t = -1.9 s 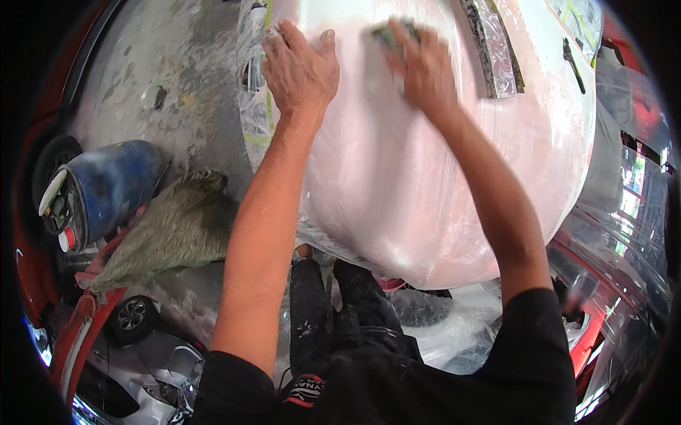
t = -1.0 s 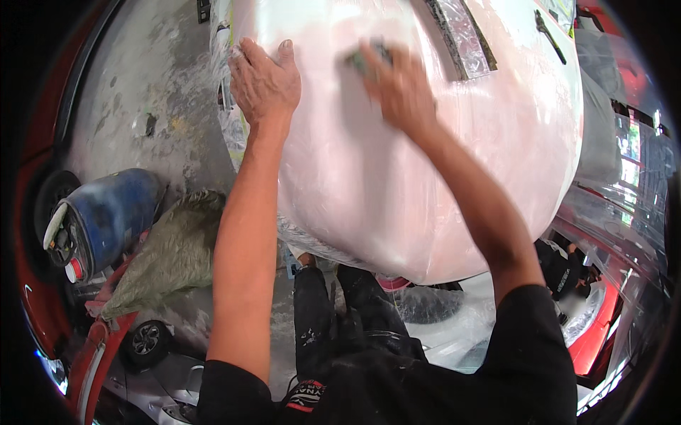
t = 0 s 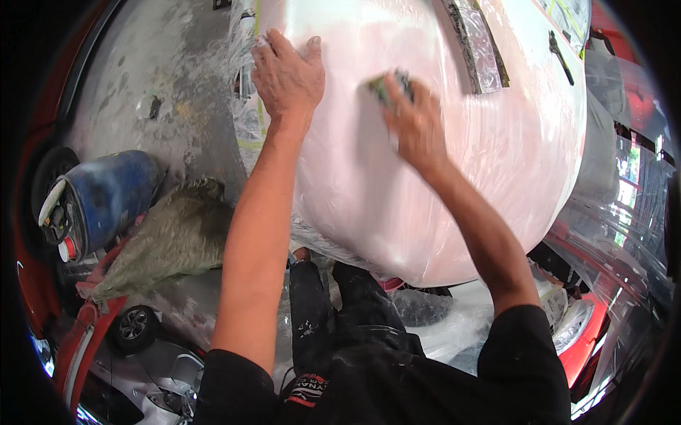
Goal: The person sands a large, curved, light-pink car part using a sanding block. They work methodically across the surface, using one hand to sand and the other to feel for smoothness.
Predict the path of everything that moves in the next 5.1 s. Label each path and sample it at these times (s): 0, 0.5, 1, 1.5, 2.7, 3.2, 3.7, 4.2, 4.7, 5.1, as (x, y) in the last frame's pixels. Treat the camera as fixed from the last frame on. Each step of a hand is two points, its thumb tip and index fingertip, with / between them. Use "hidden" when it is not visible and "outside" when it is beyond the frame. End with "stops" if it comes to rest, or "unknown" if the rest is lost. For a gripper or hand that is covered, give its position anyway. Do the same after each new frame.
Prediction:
small sanding block wrapped in green sandpaper: (390, 91) (380, 78) (384, 47) (387, 231) (453, 272) (453, 282) (446, 277) (440, 274) (436, 275) (447, 270)
right hand: (394, 100)/(388, 70) (381, 89)/(365, 64) (384, 75)/(376, 53) (388, 241)/(376, 226) (443, 283)/(460, 267) (440, 293)/(459, 277) (434, 290)/(451, 274) (427, 287)/(445, 269) (423, 287)/(442, 269) (434, 282)/(454, 264)

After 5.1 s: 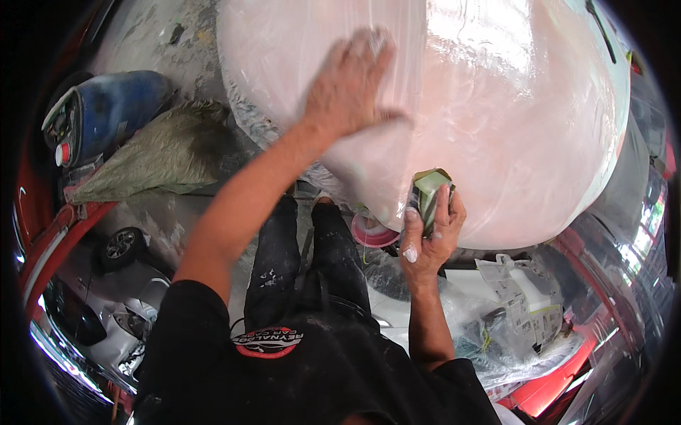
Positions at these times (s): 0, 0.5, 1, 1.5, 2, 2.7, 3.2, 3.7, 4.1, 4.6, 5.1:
small sanding block wrapped in green sandpaper: (431, 194) (431, 203) (431, 204) (421, 189) (404, 180) (378, 155) (366, 111) (308, 107) outside (271, 0) outside
left hand: (410, 115)/(389, 42) (372, 191)/(369, 138) outside (347, 84)/(296, 35) outside outside (337, 86)/(286, 45) (250, 104)/(241, 84) (261, 119)/(256, 100) (241, 95)/(236, 73) (250, 79)/(249, 58)
right hand: (410, 211)/(441, 185) (411, 218)/(438, 193) (414, 218)/(441, 191) (405, 207)/(429, 177) (387, 198)/(412, 166) (364, 177)/(379, 139) (353, 135)/(363, 92) (316, 119)/(287, 93) (288, 27)/outside (278, 24)/outside (290, 19)/outside

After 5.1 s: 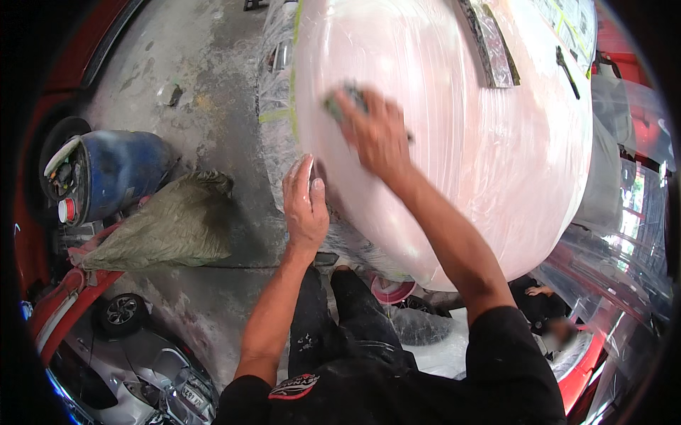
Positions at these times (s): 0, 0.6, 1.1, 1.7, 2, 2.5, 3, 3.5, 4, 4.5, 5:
small sanding block wrapped in green sandpaper: (349, 105) (365, 81) (387, 31) (425, 43) (430, 58) (439, 27) (410, 64) (413, 88) (422, 53) (426, 18) (417, 44)
left hand: (320, 181)/(313, 159) (344, 145)/(333, 123) (353, 146)/(339, 125) (351, 147)/(336, 125) (352, 145)/(336, 124) (350, 147)/(337, 125) (331, 142)/(316, 121) (333, 142)/(316, 121) (350, 149)/(332, 127) stops
right hand: (350, 125)/(340, 92) (367, 87)/(358, 54) (380, 50)/(378, 18) (415, 72)/(413, 51) (422, 75)/(428, 47) (425, 54)/(425, 35) (400, 66)/(407, 49) (403, 92)/(407, 64) (416, 67)/(417, 42) (420, 41)/(418, 19) (412, 63)/(411, 38)

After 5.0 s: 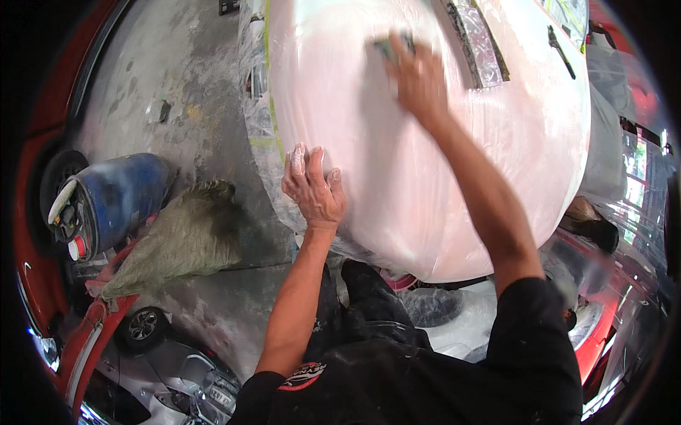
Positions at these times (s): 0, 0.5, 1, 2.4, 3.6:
small sanding block wrapped in green sandpaper: (396, 48) (400, 114) (407, 112) (415, 134) (388, 81)
right hand: (392, 69)/(389, 42) (395, 115)/(394, 84) (401, 121)/(402, 88) (412, 138)/(412, 109) (384, 90)/(377, 60)

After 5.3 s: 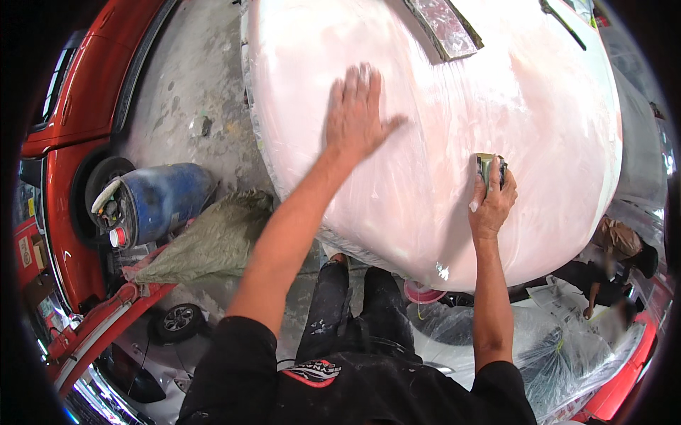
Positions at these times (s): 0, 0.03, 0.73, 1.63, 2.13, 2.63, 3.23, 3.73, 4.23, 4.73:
small sanding block wrapped in green sandpaper: (490, 172) (489, 176) (489, 169) (488, 164) (490, 163) (490, 163) (488, 163) (419, 254) (401, 215) (406, 249)
left hand: (408, 120)/(373, 73) (407, 108)/(371, 62) (420, 147)/(378, 92) (427, 85)/(379, 46) (447, 234)/(416, 183) (440, 211)/(410, 159) (439, 270)/(419, 228) (411, 264)/(404, 245) (418, 224)/(380, 201) (405, 257)/(407, 237)
right hand: (481, 180)/(496, 160) (480, 182)/(495, 161) (476, 174)/(492, 156) (472, 170)/(490, 151) (474, 170)/(490, 150) (473, 170)/(489, 151) (475, 177)/(488, 154) (414, 270)/(418, 246) (411, 254)/(412, 234) (489, 141)/(494, 122)

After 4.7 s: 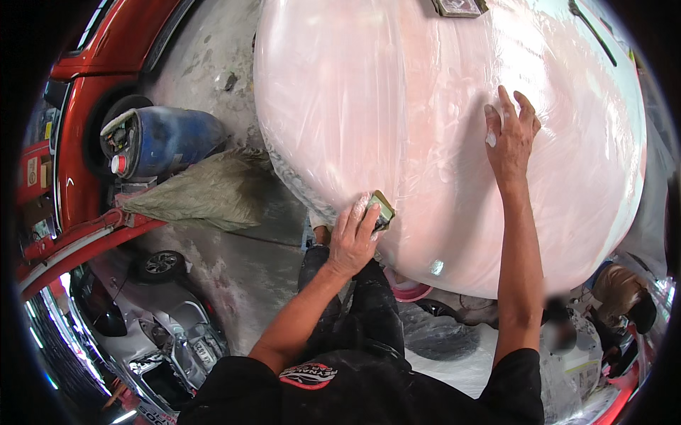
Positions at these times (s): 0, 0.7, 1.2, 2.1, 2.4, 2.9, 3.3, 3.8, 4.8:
small sanding block wrapped in green sandpaper: (375, 214) (354, 111) (344, 62) (337, 31) (355, 111) (359, 70) (353, 39) (347, 3) outside
left hand: (374, 224)/(376, 198) (358, 118)/(355, 83) (351, 74)/(351, 43) (345, 46)/(345, 17) (356, 107)/(358, 73) (362, 70)/(363, 38) (361, 41)/(361, 11) (357, 10)/outside outside
right hand: (490, 112)/(498, 92) (480, 115)/(487, 96) (478, 115)/(484, 94) (476, 115)/(484, 94) (481, 120)/(488, 99) (482, 123)/(490, 101) (478, 125)/(488, 102) stops

